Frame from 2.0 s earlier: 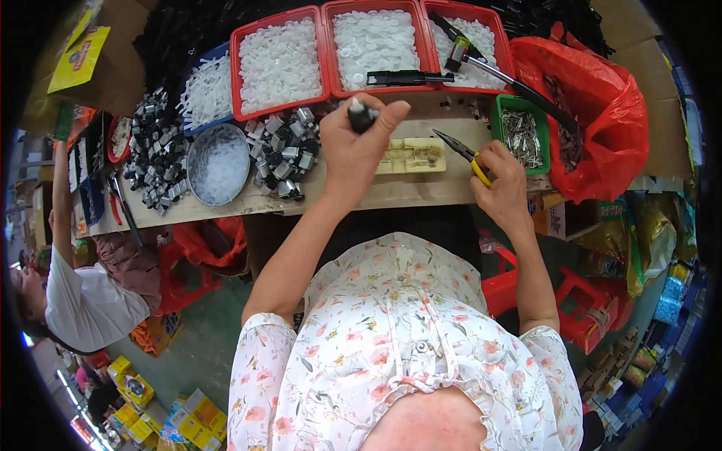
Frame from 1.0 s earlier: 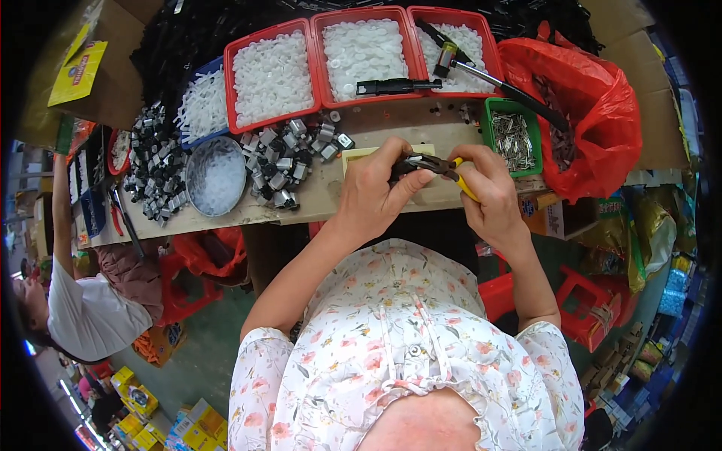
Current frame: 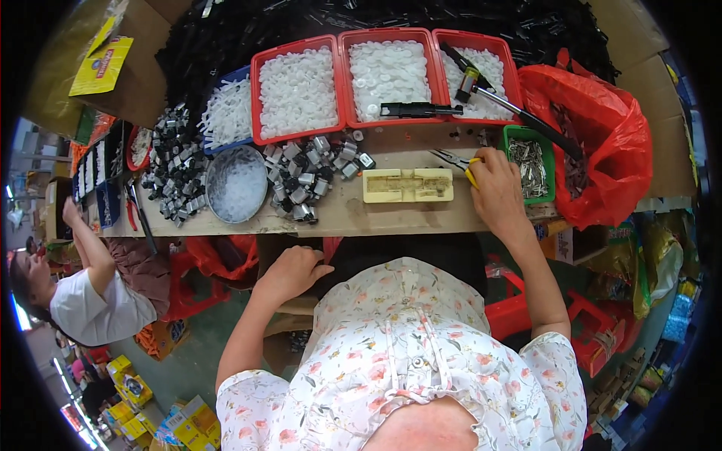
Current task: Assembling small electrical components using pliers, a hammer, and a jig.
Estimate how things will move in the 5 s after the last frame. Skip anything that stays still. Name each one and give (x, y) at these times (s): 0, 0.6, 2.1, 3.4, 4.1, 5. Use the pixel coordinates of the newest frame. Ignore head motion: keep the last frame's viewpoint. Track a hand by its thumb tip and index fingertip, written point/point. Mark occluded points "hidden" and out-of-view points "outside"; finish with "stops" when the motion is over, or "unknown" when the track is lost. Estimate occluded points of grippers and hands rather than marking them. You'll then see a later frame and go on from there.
small silver motor: hidden hidden (308, 210) (356, 219) (379, 181) (378, 183)
left hand: (331, 263)/(316, 259) (277, 15)/(276, 4) (315, 221)/(301, 209) (345, 211)/(349, 200) (375, 203)/(363, 184) (382, 204)/(376, 189)
right hand: (479, 186)/(474, 169) (472, 196)/(465, 167) (440, 197)/(423, 182) (373, 224)/(359, 206) (395, 190)/(391, 172) (395, 194)/(387, 176)

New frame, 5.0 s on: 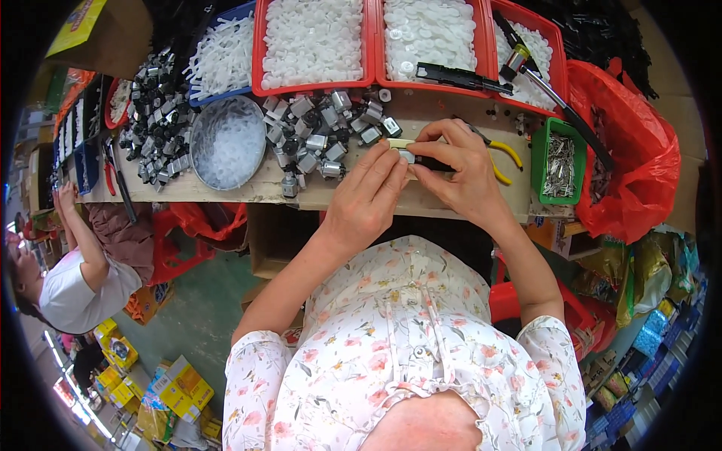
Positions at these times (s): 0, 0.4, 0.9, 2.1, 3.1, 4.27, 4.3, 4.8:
small white gear: hidden hidden hidden hidden (388, 95) (451, 166) (450, 166) (435, 172)
left hand: (403, 180)/(400, 162) (397, 179)/(401, 162) (390, 182)/(401, 160) (319, 44)/(320, 37) (381, 101)/(377, 96) (439, 167)/(442, 166) (439, 167)/(442, 167) (429, 181)/(430, 177)
right hand: (419, 169)/(413, 148) (417, 166)/(412, 147) (524, 154)/(528, 142) (559, 159)/(562, 159) (526, 154)/(531, 141) (459, 167)/(468, 142) (457, 167)/(467, 143) (444, 179)/(449, 170)

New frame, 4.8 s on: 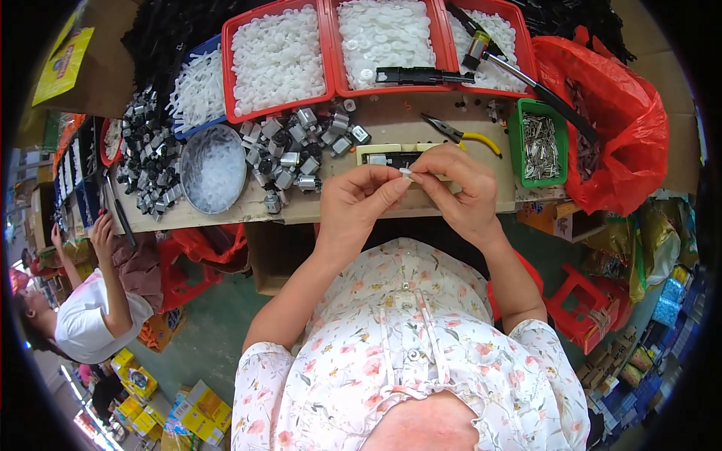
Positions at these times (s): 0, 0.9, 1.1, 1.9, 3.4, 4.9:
small white gear: (406, 173) (393, 161) (396, 160) (395, 161) hidden hidden
left hand: (401, 182)/(403, 178) (392, 189)/(397, 167) (396, 192)/(395, 167) (398, 188)/(398, 168) (357, 37)/(349, 35) (426, 140)/(427, 127)
right hand: (416, 178)/(419, 168) (409, 162)/(408, 151) (411, 161)/(408, 150) (413, 163)/(406, 152) (535, 136)/(537, 129) (435, 134)/(433, 129)

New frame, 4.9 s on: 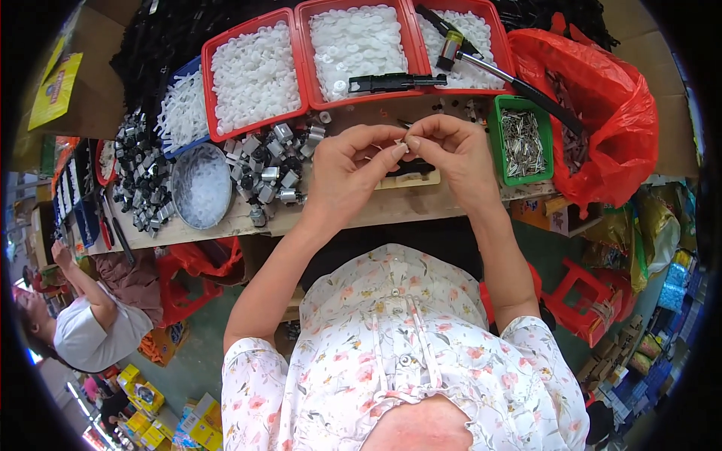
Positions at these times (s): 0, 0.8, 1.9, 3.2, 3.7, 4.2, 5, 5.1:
flat white gear: (403, 145) (371, 168) hidden hidden hidden hidden hidden hidden
white plastic gear: hidden hidden hidden hidden hidden (455, 123) (448, 140) (447, 142)
left hand: (401, 147)/(402, 133) (361, 172)/(357, 157) (408, 151)/(409, 142) (483, 82)/(480, 83) (485, 84)/(488, 80) (450, 117)/(448, 118) (439, 132)/(443, 120) (440, 137)/(445, 123)
right hand: (411, 140)/(408, 135) (396, 172)/(396, 165) (521, 142)/(524, 136) (517, 136)/(520, 131) (525, 134)/(527, 127) (468, 135)/(469, 124) (452, 145)/(452, 130) (453, 147)/(454, 135)

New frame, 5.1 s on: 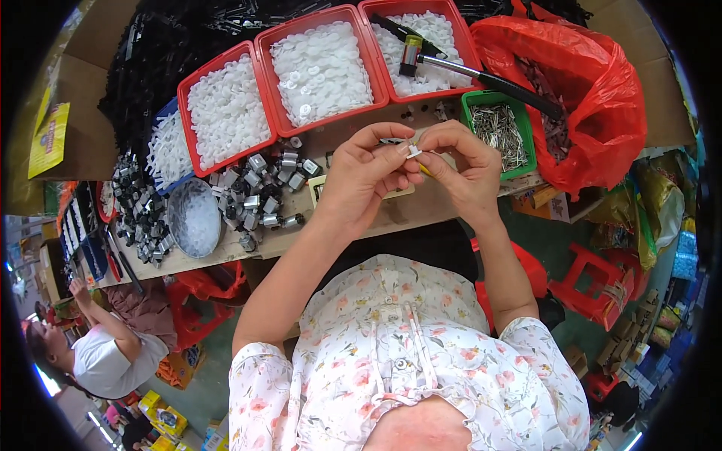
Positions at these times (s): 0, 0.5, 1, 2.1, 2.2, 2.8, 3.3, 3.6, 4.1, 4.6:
white plastic gear: (413, 151) (396, 164) (387, 176) (357, 185) (357, 185) (357, 186) (352, 186) (357, 183) hidden hidden
left hand: (403, 147)/(408, 131) (394, 178)/(390, 150) (389, 186)/(383, 160) (354, 202)/(343, 181) (353, 203)/(347, 186) (366, 210)/(362, 190) (360, 210)/(360, 192) (361, 207)/(360, 190) (362, 212)/(363, 191) (197, 143)/(193, 129)
right hand: (419, 155)/(419, 143) (407, 172)/(408, 163) (394, 178)/(398, 169) (378, 187)/(376, 178) (378, 185)/(376, 177) (379, 188)/(370, 176) (375, 197)/(363, 180) (388, 190)/(377, 177) (552, 83)/(554, 72) (564, 84)/(567, 71)

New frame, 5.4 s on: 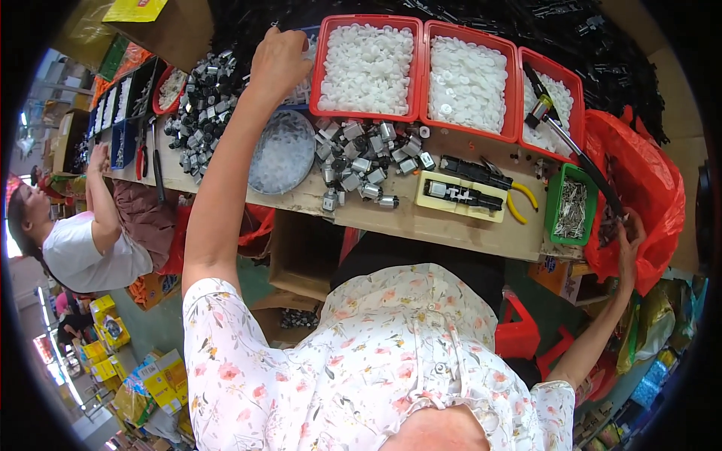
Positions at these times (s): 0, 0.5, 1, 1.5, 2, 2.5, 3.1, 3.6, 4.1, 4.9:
white plastic rod: hidden hidden (274, 44) (272, 134) (310, 134) (453, 172) (455, 180) (468, 190) stops
flat grey metal piece: hidden hidden (626, 229) (614, 232) (552, 209) (499, 187) (484, 189) (495, 192) (487, 199) (487, 201)
left hand: (302, 59)/(300, 49) (291, 44)/(296, 30) (276, 50)/(272, 31) (275, 137)/(272, 126) (302, 143)/(296, 134) (439, 181)/(432, 162) (448, 187)/(443, 172) (456, 190)/(466, 177) (461, 191)/(463, 182) (458, 201)/(464, 182)
right hand: (623, 220)/(627, 208) (618, 227)/(621, 214) (623, 231)/(627, 216) (609, 235)/(613, 226) (551, 214)/(556, 200) (501, 199)/(514, 185) (491, 201)/(505, 188) (498, 203)/(511, 190) (495, 218)/(501, 203) (496, 217)/(501, 200)

